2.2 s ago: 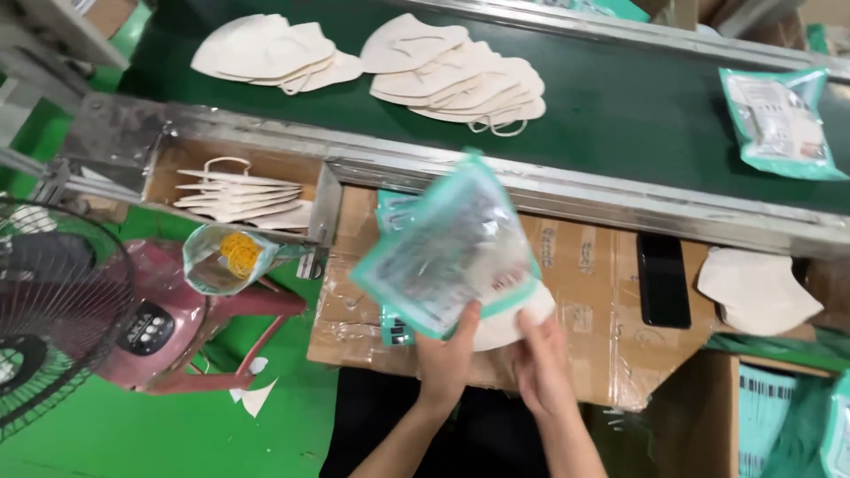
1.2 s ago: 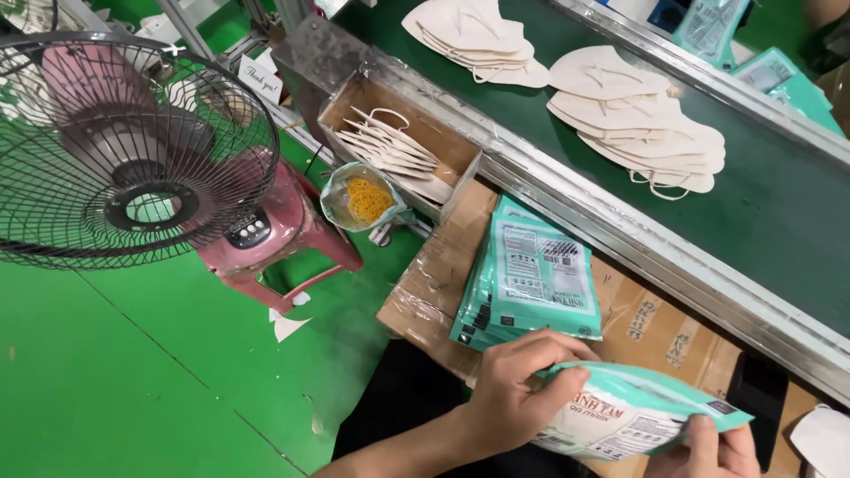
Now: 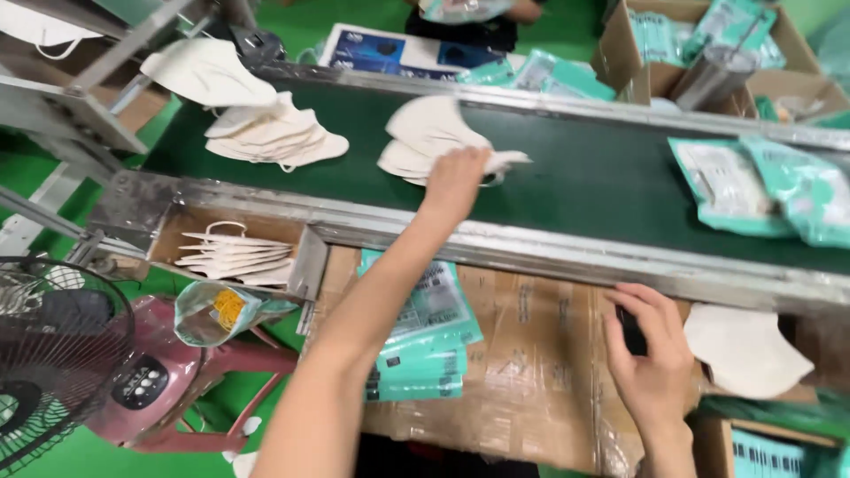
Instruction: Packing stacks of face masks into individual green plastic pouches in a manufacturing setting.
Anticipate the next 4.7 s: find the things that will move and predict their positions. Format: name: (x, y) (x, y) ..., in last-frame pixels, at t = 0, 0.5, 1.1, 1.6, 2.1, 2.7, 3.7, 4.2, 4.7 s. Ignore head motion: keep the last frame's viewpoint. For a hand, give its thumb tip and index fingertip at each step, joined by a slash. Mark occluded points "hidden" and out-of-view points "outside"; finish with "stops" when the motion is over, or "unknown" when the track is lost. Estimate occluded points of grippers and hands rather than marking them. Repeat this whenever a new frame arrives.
stack of white face masks: (441, 141) (607, 391) (583, 397) (569, 391) (557, 382) (518, 372) (473, 371) (476, 323) (500, 390)
green plastic pouch: (428, 305) (428, 305) (428, 305) (428, 305) (428, 305) (414, 308) (430, 316) (472, 316) (504, 384)
left hand: (486, 184)/(489, 163) (575, 434)/(563, 322) (577, 430)/(559, 332) (566, 425)/(545, 335) (547, 403)/(527, 342) (418, 354)/(429, 340) (437, 372)/(438, 354) (500, 423)/(501, 397) (462, 397)/(459, 383)
right hand: (612, 318)/(623, 294) (592, 419)/(629, 358) (568, 423)/(643, 359) (548, 411)/(617, 352) (573, 402)/(584, 381) (548, 372)/(548, 356) (479, 360)/(498, 334) (512, 368)/(503, 358) (555, 398)/(577, 370)

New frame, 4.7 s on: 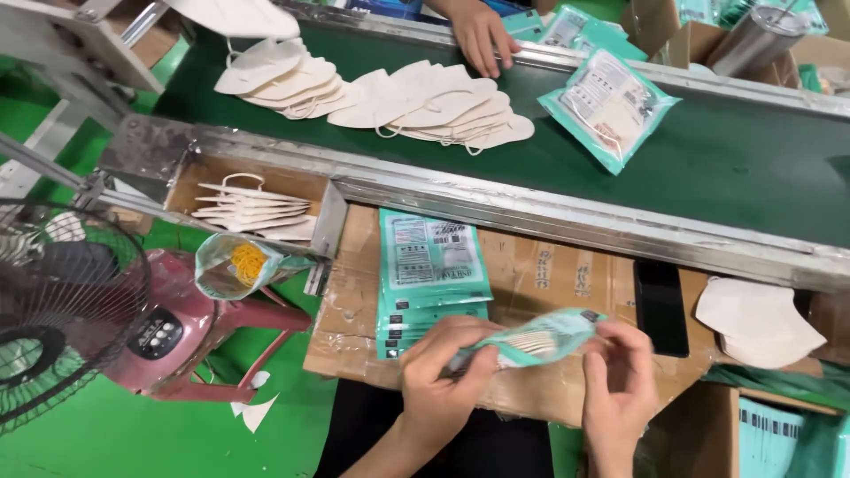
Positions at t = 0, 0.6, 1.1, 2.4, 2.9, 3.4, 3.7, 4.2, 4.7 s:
stack of white face masks: (531, 345) (545, 385) (554, 374) hidden hidden hidden hidden hidden hidden
green plastic pouch: (534, 340) (549, 375) (562, 366) outside stops
single white face mask: hidden hidden hidden (619, 373) (588, 389) (585, 391) (586, 391) (610, 370) (776, 322)
left hand: (497, 350)/(496, 337) (502, 353)/(502, 344) (541, 343)/(536, 331) (593, 371)/(593, 320) (563, 364)/(568, 358) (566, 366)/(568, 358) (567, 367)/(571, 360) (571, 368)/(574, 343) (539, 331)/(544, 297)
right hand: (585, 354)/(610, 327) (605, 347)/(607, 356) (574, 348)/(581, 351) (666, 363)/(679, 347) (611, 369)/(615, 341) (610, 371)/(601, 342) (611, 372)/(598, 344) (661, 357)/(668, 350) (832, 365)/(842, 354)

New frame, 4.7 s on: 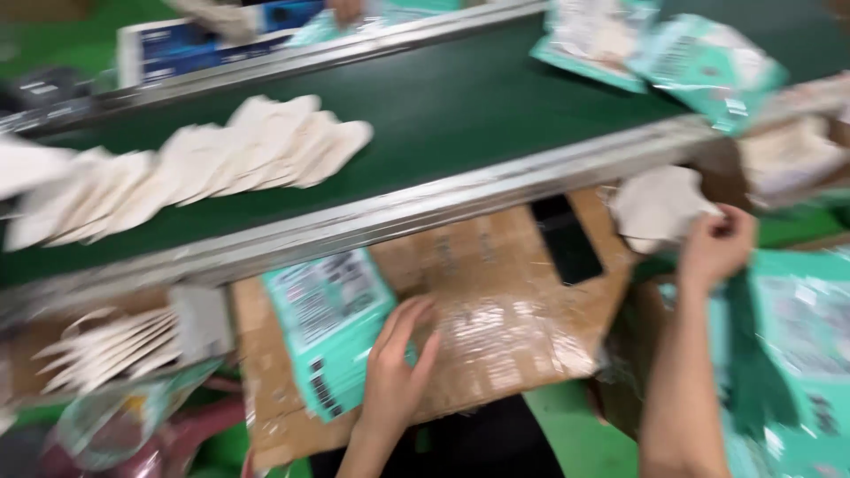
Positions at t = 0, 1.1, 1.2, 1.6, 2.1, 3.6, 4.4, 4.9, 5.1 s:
single white face mask: (660, 203) (629, 207) stops
stack of white face masks: (259, 146) (525, 312) (511, 310) (485, 333) (482, 308) (388, 320) (425, 381) (439, 389) (446, 375)
green plastic pouch: (329, 303) (329, 303) (329, 303) (329, 303) (329, 303) (320, 304) (408, 393) (423, 396) (429, 385)
left hand: (435, 335)/(426, 300) (479, 364)/(439, 276) (478, 368)/(409, 273) (483, 356)/(445, 291) (390, 367)/(379, 344) (386, 330)/(359, 312) (360, 391)/(359, 369) (392, 386)/(389, 381) (411, 361)/(400, 346)
right hand: (714, 225)/(717, 211) (506, 314)/(506, 273) (503, 333)/(506, 272) (481, 348)/(506, 270) (498, 302)/(492, 284) (418, 345)/(407, 330) (466, 332)/(481, 296) (460, 344)/(465, 344) (452, 337)/(455, 332)

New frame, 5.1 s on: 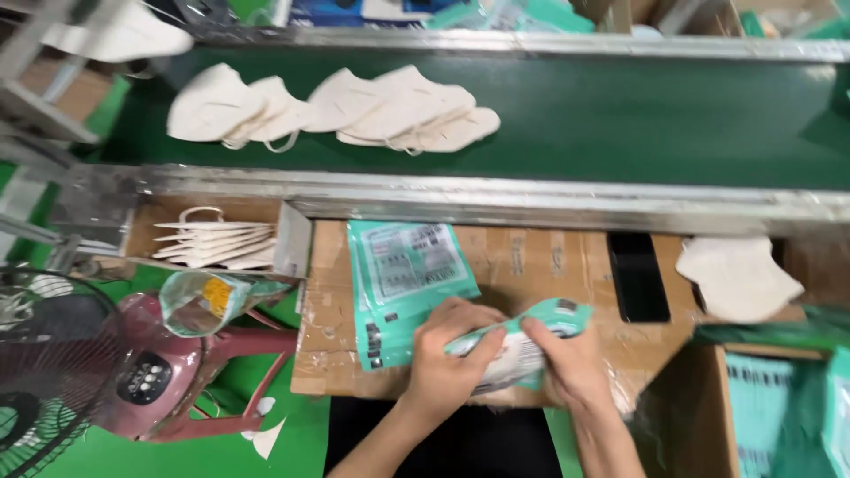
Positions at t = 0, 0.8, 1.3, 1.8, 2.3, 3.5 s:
green plastic pouch: (518, 348) (695, 130) stops
stack of white face masks: (402, 110) (592, 307) (557, 326) (547, 311) (524, 308) (471, 314)
green plastic pouch: (412, 266) (412, 266) (412, 266) (412, 266) (390, 270) (415, 274)
left hand: (496, 328)/(491, 311) (563, 331)/(589, 300) (541, 368)/(520, 281) (540, 351)/(520, 282) (416, 305)/(415, 295) (448, 329)/(446, 314)
right hand: (530, 323)/(534, 320) (570, 309)/(601, 249) (548, 358)/(595, 288) (544, 349)/(583, 291) (554, 302)/(547, 288) (487, 308)/(504, 283)

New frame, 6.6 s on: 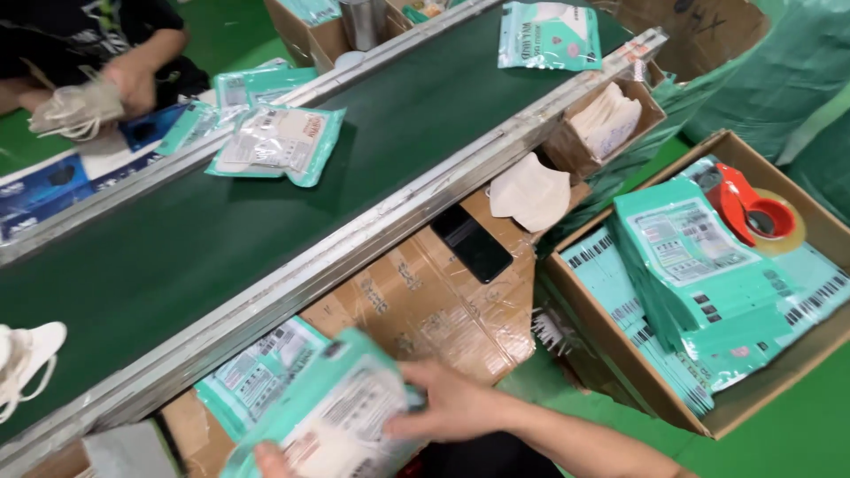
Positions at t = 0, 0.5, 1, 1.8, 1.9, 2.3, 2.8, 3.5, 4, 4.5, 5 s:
stack of white face masks: (343, 428) (427, 111) (427, 111) hidden hidden hidden hidden hidden hidden hidden hidden
green plastic pouch: (325, 418) (519, 69) stops
stack of white face masks: (24, 361) (24, 361) (24, 361) (24, 361) (24, 361) (152, 266) (434, 328) (439, 349) (414, 382) (389, 394) (390, 403)
right hand: (395, 408)/(382, 363) (573, 189)/(582, 167) (716, 235)/(744, 241) (653, 216)/(665, 213) (608, 228)/(615, 219) (471, 295)/(457, 265) (440, 350)/(429, 297) (426, 380)/(434, 299) (421, 362)/(419, 313) (404, 379)/(397, 353) (406, 378)/(395, 363)

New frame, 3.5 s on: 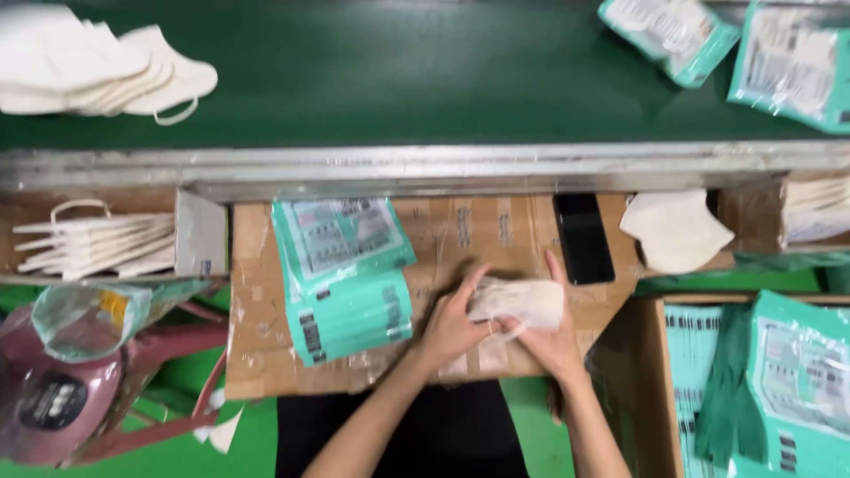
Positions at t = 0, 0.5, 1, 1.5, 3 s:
stack of white face masks: (518, 303) (489, 321) (458, 318) (454, 325) (465, 328)
left hand: (508, 324)/(489, 270) (478, 340)/(482, 313) (452, 335)/(458, 311) (454, 340)/(457, 319) (458, 338)/(465, 320)
right hand: (499, 325)/(549, 257) (528, 314)/(553, 268) (506, 321)/(517, 294) (505, 320)/(509, 303) (510, 317)/(516, 298)

